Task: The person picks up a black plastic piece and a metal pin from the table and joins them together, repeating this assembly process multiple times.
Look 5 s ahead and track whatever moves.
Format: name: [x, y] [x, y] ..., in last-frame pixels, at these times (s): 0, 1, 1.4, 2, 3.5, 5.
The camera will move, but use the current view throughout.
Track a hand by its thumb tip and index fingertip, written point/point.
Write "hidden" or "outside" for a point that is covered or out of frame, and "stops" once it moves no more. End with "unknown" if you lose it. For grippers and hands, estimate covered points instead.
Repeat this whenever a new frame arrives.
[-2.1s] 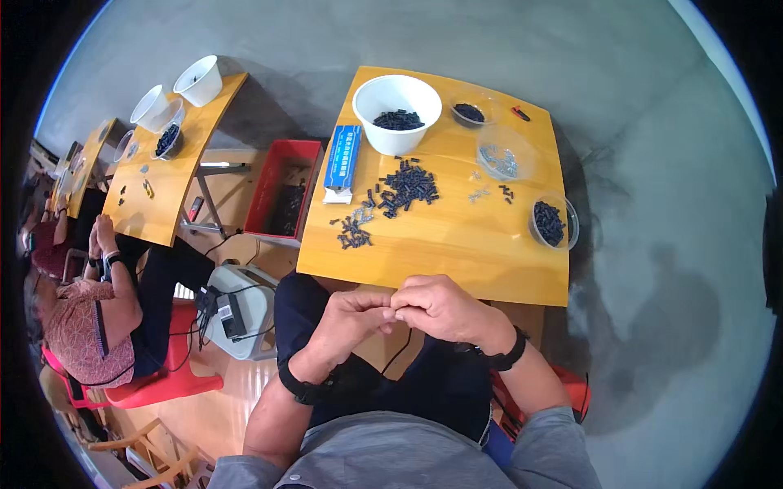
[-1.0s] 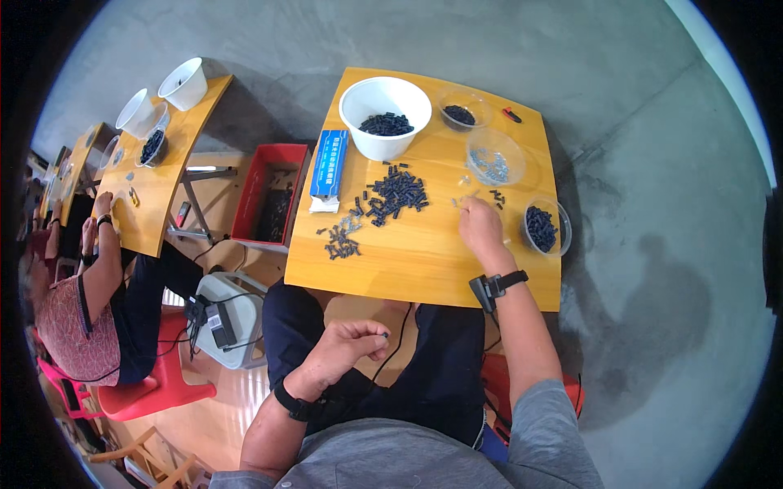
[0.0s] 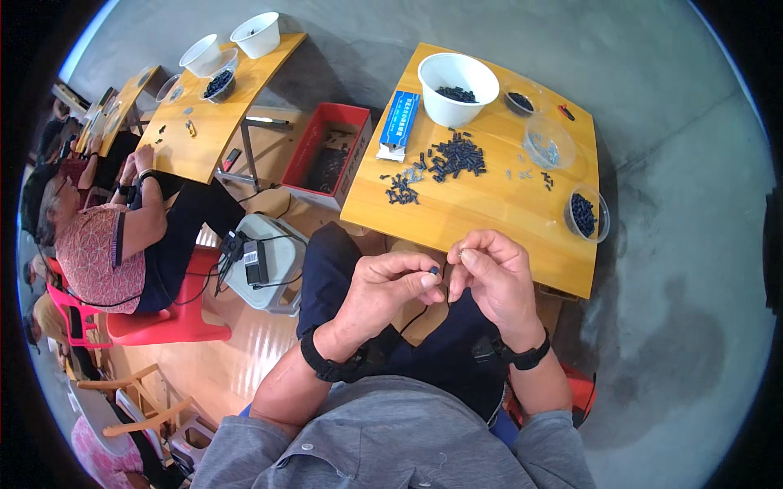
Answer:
small black plastic piece: [434, 270] [422, 262] hidden hidden [442, 253] [439, 264]
small metal pin: [460, 251] [428, 260] hidden hidden hidden hidden
left hand: [431, 276]/[439, 271] [422, 270]/[424, 259] [432, 281]/[431, 272] [442, 274]/[450, 266] [440, 257]/[447, 257] [437, 265]/[443, 270]
right hand: [470, 252]/[463, 250] [436, 259]/[431, 260] [440, 268]/[436, 274] [448, 264]/[446, 267] [453, 249]/[446, 250] [454, 263]/[450, 261]

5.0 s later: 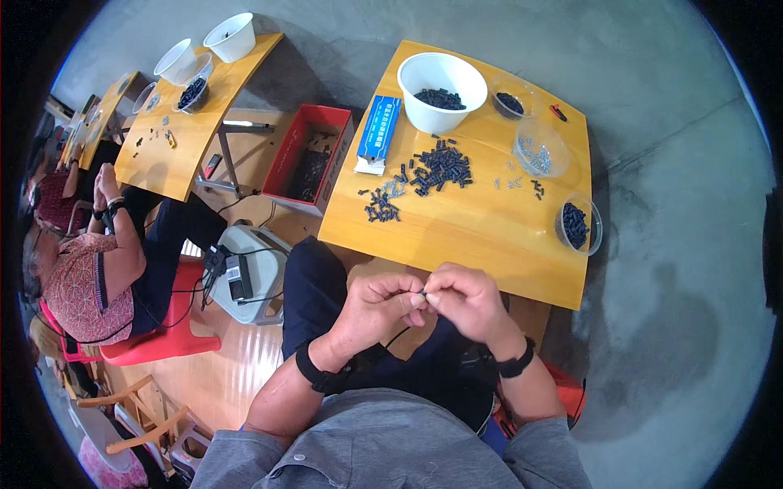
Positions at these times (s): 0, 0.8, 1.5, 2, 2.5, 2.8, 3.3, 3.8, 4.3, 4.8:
small black plastic piece: [423, 293] [418, 289] [409, 282] [410, 281] [409, 281] [413, 274] [419, 278] [426, 293] [429, 306] [426, 309]
small black plastic plug: hidden hidden hidden hidden hidden [467, 189] [430, 269] [433, 292] [436, 305] hidden
left hand: [421, 295]/[427, 300] [416, 290]/[420, 292] [406, 286]/[410, 286] [406, 286]/[409, 285] [405, 285]/[409, 284] [408, 278]/[411, 277] [414, 285]/[421, 273] [421, 303]/[430, 296] [426, 312]/[437, 312] [425, 317]/[432, 312]
right hand: [438, 292]/[435, 290] [473, 192]/[473, 183] [469, 191]/[465, 181] [466, 191]/[461, 180] [466, 192]/[460, 186] [471, 193]/[466, 189] [444, 270]/[436, 262] [447, 294]/[441, 288] [449, 306]/[443, 302] [441, 312]/[440, 304]

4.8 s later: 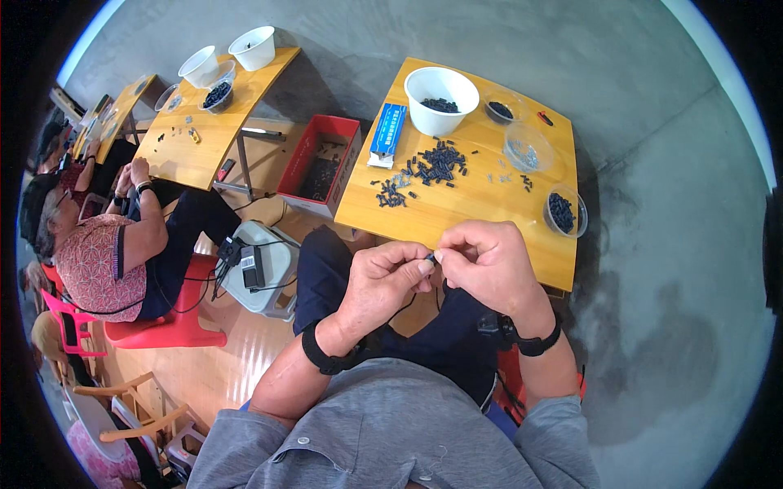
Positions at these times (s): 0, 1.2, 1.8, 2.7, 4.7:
right hand: [443, 256]/[442, 251] [437, 241]/[429, 246] [453, 238]/[445, 238] [449, 249]/[441, 249] [443, 241]/[437, 246]

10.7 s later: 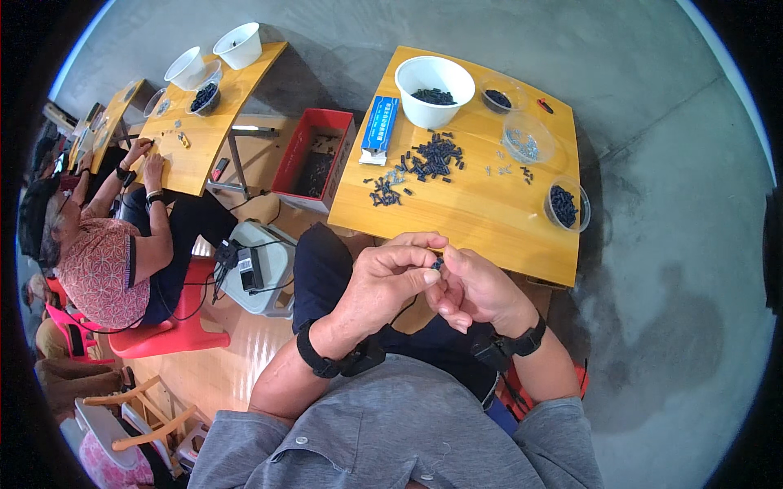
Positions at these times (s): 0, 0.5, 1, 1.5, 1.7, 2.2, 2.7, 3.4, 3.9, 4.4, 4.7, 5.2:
small black plastic piece: hidden hidden hidden hidden hidden [446, 182] [444, 194] [419, 223] [406, 237] [405, 245] stops
left hand: [436, 277]/[443, 269] [432, 283]/[445, 271] [441, 283]/[451, 259] [398, 259]/[402, 250] [394, 256]/[397, 250] [385, 251]/[388, 248] [406, 238]/[407, 232] [419, 234]/[423, 220] [407, 244]/[412, 239] [406, 250]/[409, 245] [404, 254]/[407, 249] [403, 255]/[406, 251]
right hand: [454, 239]/[442, 299] [432, 255]/[413, 280] [463, 246]/[463, 276] [568, 198]/[574, 207] [504, 190]/[504, 191] [451, 186]/[451, 180] [450, 195]/[445, 193] [432, 220]/[420, 223] [490, 179]/[491, 179] [491, 185]/[491, 180] [490, 172]/[488, 168] [499, 179]/[495, 174]

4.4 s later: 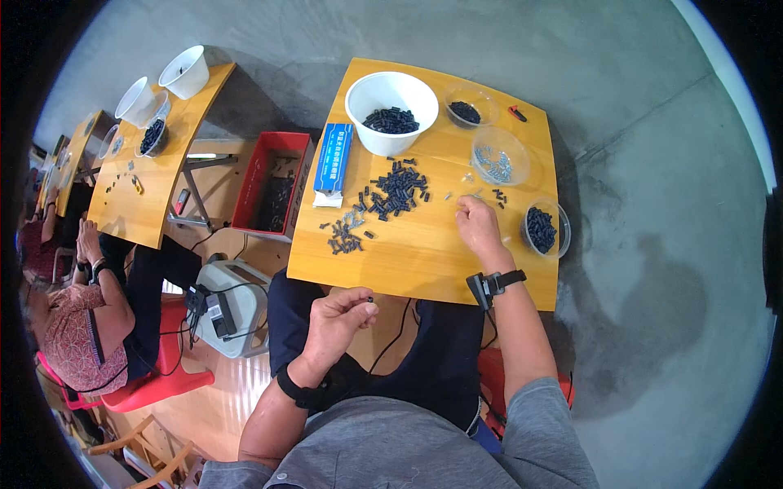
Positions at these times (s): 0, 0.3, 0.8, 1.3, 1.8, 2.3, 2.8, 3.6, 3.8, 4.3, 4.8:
small black plastic piece: [369, 300] [369, 303] [370, 305] [370, 309] [368, 305] [376, 328] [390, 342] [388, 342] [388, 342] [387, 342] hidden
small metal pin: hidden hidden hidden hidden hidden [405, 303] [392, 343] hidden hidden hidden hidden
left hand: [370, 305]/[374, 298] [369, 310]/[372, 303] [368, 310]/[371, 305] [370, 314]/[371, 311] [368, 314]/[370, 302] [377, 337]/[378, 327] [391, 350]/[396, 343] [394, 348]/[399, 346] [390, 346]/[395, 346] stops
right hand: [461, 211]/[460, 205] [459, 197]/[457, 192] [469, 202]/[465, 197] [460, 200]/[462, 200] [459, 213]/[459, 214] [417, 298]/[409, 300] [405, 339]/[394, 340] [401, 342]/[398, 341] [399, 342]/[395, 342] [400, 340]/[396, 339] [395, 351]/[388, 343]

